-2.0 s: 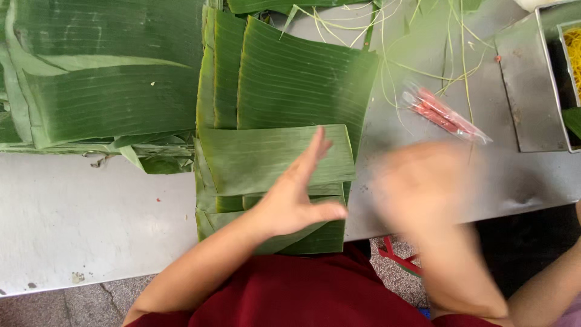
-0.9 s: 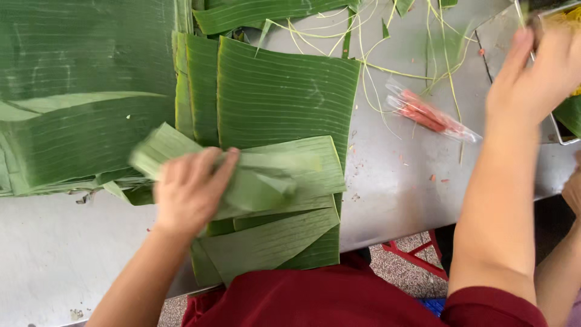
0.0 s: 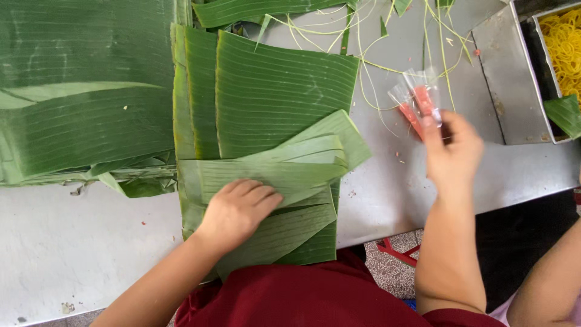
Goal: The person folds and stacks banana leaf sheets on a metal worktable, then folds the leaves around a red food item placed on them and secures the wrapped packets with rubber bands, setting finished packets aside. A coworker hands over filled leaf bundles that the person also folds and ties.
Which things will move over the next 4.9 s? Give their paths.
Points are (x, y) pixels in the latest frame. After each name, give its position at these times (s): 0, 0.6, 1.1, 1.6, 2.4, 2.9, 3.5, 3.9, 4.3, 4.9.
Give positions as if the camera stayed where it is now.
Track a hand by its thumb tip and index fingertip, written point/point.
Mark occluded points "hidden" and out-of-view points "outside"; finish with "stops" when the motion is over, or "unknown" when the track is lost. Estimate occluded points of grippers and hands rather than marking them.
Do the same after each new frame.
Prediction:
pale banana leaf wrapper: (322, 145) (316, 153) (298, 157) (291, 161) (302, 157) (330, 171) (476, 131) (561, 108) stops
green banana leaf liner: (272, 177) (284, 169) hidden hidden hidden hidden hidden hidden hidden hidden
pale banana leaf strip: hidden hidden (281, 192) (281, 192) (281, 192) (281, 192) (264, 167) (259, 162) (256, 155) (238, 164)
tapered banana leaf scrap: (281, 232) (281, 232) (281, 232) (281, 232) (281, 232) (281, 232) (281, 232) (356, 169) hidden hidden
dark banana leaf sheet: (283, 91) (283, 91) (283, 91) (283, 91) (283, 91) (283, 91) (283, 91) (283, 91) (277, 88) (279, 65)
left hand: (265, 210)/(277, 195) (275, 199)/(289, 179) (251, 190)/(254, 177) (241, 189)/(245, 174) (272, 178)/(264, 142) (296, 201)/(299, 164) (267, 184)/(276, 168) (259, 180)/(279, 165) (301, 163)/(299, 121) (325, 171)/(320, 101)
right hand: (419, 118)/(423, 113) (306, 197)/(298, 184) (318, 171)/(310, 161) (318, 166)/(313, 150) (329, 160)/(334, 118) (354, 172)/(356, 145) (481, 129)/(511, 107) (368, 140)/(369, 126) (328, 92)/(336, 81) (355, 98)/(357, 87)

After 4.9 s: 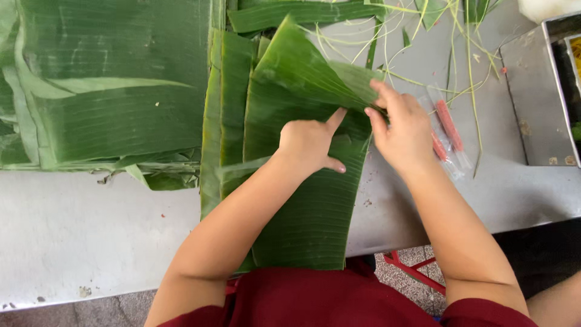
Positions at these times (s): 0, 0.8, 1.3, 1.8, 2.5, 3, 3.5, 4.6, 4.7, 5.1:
pale banana leaf strip: (254, 165) (281, 180) (322, 169) (322, 169) (327, 156) (331, 156) (322, 164) (302, 159) stops
dark banana leaf sheet: (309, 73) outside (244, 150) (242, 182) (305, 195) (287, 174) hidden hidden hidden hidden
red sausage in plastic: (438, 147) (438, 147) (438, 147) (438, 147) (353, 152) hidden hidden hidden hidden hidden
left hand: (340, 178)/(339, 108) (322, 257)/(313, 178) (237, 159)/(251, 152) (221, 198)/(242, 175) (264, 206)/(281, 193) (272, 176)/(262, 152) (264, 201)/(273, 188) (263, 182)/(259, 168) (262, 184)/(260, 175) (261, 178)/(257, 171)
right hand: (376, 108)/(379, 97) (523, 137)/(539, 133) (324, 209)/(330, 209) (453, 80)/(485, 61) (348, 170)/(352, 163) (295, 200)/(293, 177) (298, 199)/(290, 185) (318, 169)/(310, 151) (314, 172)/(310, 152) (334, 171)/(320, 147)

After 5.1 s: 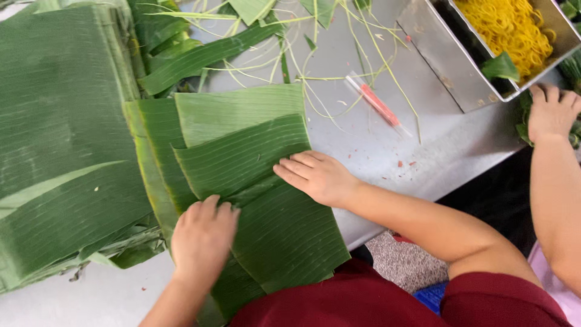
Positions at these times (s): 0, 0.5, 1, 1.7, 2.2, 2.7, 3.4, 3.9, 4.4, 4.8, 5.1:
pale banana leaf strip: (254, 189) (270, 178) (292, 179) (474, 37) stops
dark banana leaf sheet: (263, 207) (263, 207) (263, 207) (257, 146) hidden hidden hidden hidden hidden hidden hidden
pale blemished banana leaf: hidden hidden hidden (277, 233) (266, 175) (266, 195) (257, 205) (257, 205) (286, 177) (281, 177) (275, 179)
torn banana leaf liner: hidden hidden hidden hidden hidden hidden (56, 238) (234, 219) (246, 212) (258, 200) hidden
red sausage in plastic: (379, 104) (379, 104) (379, 104) (379, 104) (379, 104) (379, 104) (379, 104) (379, 104) (273, 216) hidden hidden
left hand: (232, 214)/(225, 209) (244, 204)/(226, 170) (270, 201)/(275, 182) (197, 146)/(192, 141) (292, 227)/(276, 190) (277, 209)/(258, 181) (85, 238)/(62, 217) (250, 257)/(247, 229) (268, 239)/(274, 220) (256, 227)/(260, 210) (244, 224)/(241, 210)
right hand: (299, 181)/(276, 165) (306, 162)/(294, 132) (321, 163)/(310, 146) (412, 96)/(404, 100) (299, 118)/(295, 114) unknown

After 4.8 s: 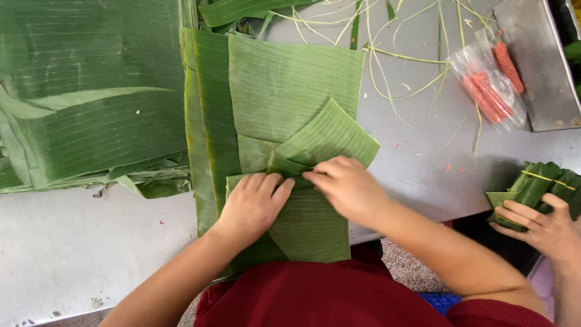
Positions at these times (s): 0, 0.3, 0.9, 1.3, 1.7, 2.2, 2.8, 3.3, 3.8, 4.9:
pale blemished banana leaf: (318, 150) (311, 151) (292, 153) (290, 142) (310, 150) (346, 139) (575, 14) stops
light green banana leaf sheet: (290, 86) (290, 86) (290, 86) (290, 86) (290, 86) (290, 86) (290, 86) (296, 196) (262, 224) (310, 161)
square banana leaf liner: hidden hidden hidden hidden hidden hidden hidden (260, 93) (423, 12) (252, 150)
left hand: (278, 194)/(285, 178) (266, 188)/(266, 173) (255, 182)/(259, 169) (250, 156)/(251, 148) (289, 173)/(282, 138) (302, 182)/(302, 152) (309, 204)/(291, 154) (317, 175)/(315, 154) (256, 200)/(250, 176) (289, 200)/(283, 161)
right hand: (318, 189)/(308, 175) (330, 174)/(322, 163) (329, 154)/(320, 139) (325, 142)/(323, 110) (336, 159)/(348, 112) (381, 131)/(376, 116) (468, 39)/(486, 20) (321, 114)/(340, 82) (436, 61)/(429, 68) (432, 82)/(418, 90)

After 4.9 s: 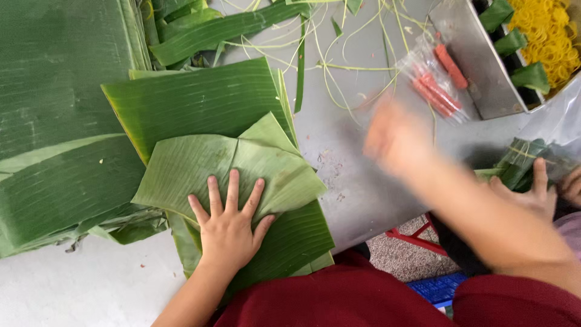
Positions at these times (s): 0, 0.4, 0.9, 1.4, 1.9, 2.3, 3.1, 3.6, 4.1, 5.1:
light green banana leaf sheet: (268, 154) (268, 154) (268, 154) (268, 154) (268, 154) (268, 154) (262, 171) (258, 170) (248, 172) (271, 178)
square banana leaf liner: (227, 174) (208, 171) (231, 179) (232, 188) (235, 188) (245, 187) hidden hidden hidden hidden
red sausage in plastic: (450, 66) (450, 66) (450, 66) (448, 53) (454, 60) (274, 184) hidden hidden hidden hidden
left hand: (272, 217)/(260, 180) (228, 214)/(228, 197) (246, 225)/(238, 194) (217, 232)/(236, 208) (232, 250)/(234, 216) (255, 236)/(263, 216) (231, 216)/(228, 210) (216, 204)/(221, 192) (223, 200)/(214, 193) (242, 205)/(232, 173)
right hand: (387, 86)/(375, 95) outside/(448, 3) (443, 82)/(436, 75) (449, 59)/(452, 59) (446, 60)/(455, 57) (291, 190)/(280, 181) (289, 191)/(284, 182) (290, 167)/(279, 156) (287, 163)/(270, 147) (288, 170)/(286, 130)

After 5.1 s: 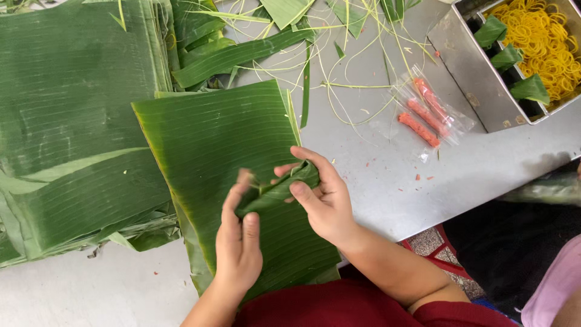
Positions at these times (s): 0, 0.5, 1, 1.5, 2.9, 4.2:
light green banana leaf sheet: (277, 189) (457, 97) (533, 78) (530, 91) stops
large yellow-edged banana leaf: (236, 173) (236, 173) (241, 182) (222, 187) hidden hidden
pale banana leaf piece: hidden hidden hidden hidden (279, 165) (216, 216)
left hand: (250, 215)/(241, 184) (247, 254)/(252, 220) (235, 305)/(239, 244) (204, 265)/(202, 255) (291, 233)/(295, 215) (223, 253)/(235, 216)
right hand: (294, 181)/(291, 144) (469, 94)/(482, 86) (525, 82)/(546, 57) (424, 132)/(476, 74) (321, 157)/(321, 148) (424, 85)/(429, 58)

